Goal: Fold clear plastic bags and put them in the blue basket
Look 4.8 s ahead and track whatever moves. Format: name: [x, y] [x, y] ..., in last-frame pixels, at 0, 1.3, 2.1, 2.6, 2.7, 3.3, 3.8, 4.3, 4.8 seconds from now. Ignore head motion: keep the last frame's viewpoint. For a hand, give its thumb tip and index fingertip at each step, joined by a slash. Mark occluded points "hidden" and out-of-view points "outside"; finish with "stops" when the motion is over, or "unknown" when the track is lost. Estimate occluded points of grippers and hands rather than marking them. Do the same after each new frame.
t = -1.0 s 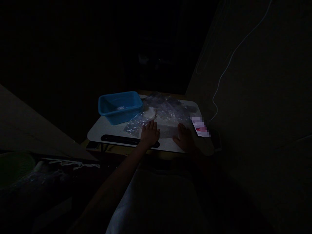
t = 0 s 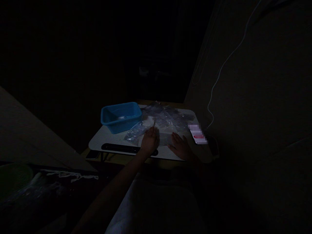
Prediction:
right hand: [168, 145]/[170, 136] [168, 146]/[171, 136] [162, 144]/[164, 135] [168, 143]/[171, 136] [171, 143]/[174, 136] [163, 143]/[165, 134] [172, 141]/[177, 134] unknown

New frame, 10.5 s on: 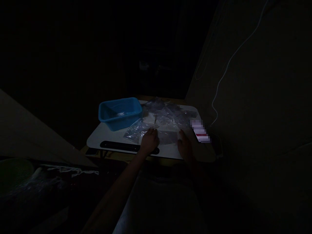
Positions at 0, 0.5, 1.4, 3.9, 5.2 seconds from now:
left hand: [156, 137]/[158, 131] [155, 137]/[156, 133] [180, 138]/[178, 131] [167, 150]/[169, 135] [163, 148]/[165, 140]
right hand: [179, 139]/[179, 129] [167, 141]/[170, 133] [168, 143]/[170, 131] [181, 138]/[179, 142] [176, 141]/[171, 138]

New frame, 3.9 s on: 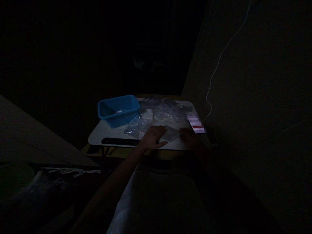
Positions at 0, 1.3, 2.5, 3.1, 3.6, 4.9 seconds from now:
left hand: [166, 143]/[167, 130] [162, 142]/[163, 134] [159, 138]/[159, 137] [159, 137]/[158, 136] [159, 136]/[159, 136] [162, 136]/[164, 129]
right hand: [178, 131]/[177, 135] [174, 135]/[169, 132] [172, 136]/[171, 139] [172, 135]/[172, 136] [171, 134]/[170, 131] [170, 133]/[170, 130]

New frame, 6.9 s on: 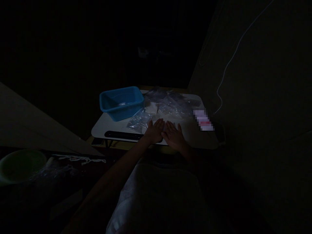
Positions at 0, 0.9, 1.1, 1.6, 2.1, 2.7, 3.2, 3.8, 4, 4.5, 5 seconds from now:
left hand: [163, 132]/[165, 123] [165, 131]/[164, 122] [164, 131]/[164, 122] [164, 127]/[164, 120] [178, 131]/[174, 123] [170, 130]/[167, 123] [169, 130]/[166, 123] [170, 130]/[166, 123] [170, 130]/[166, 123] [170, 130]/[167, 123] [167, 130]/[161, 123]
right hand: [162, 133]/[164, 124] [168, 132]/[171, 123] [167, 133]/[171, 124] [164, 136]/[171, 124] [166, 138]/[169, 124] [166, 137]/[171, 125] [167, 136]/[174, 124] [166, 137]/[169, 125] [166, 137]/[172, 125] [166, 137]/[168, 125] [166, 136]/[172, 124]

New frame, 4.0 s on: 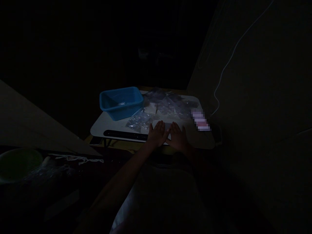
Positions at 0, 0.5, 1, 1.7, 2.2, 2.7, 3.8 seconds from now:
left hand: [168, 130]/[165, 124] [168, 131]/[165, 124] [166, 130]/[160, 123] [179, 132]/[174, 124] [173, 130]/[170, 125] [168, 130]/[166, 124] [168, 130]/[166, 123]

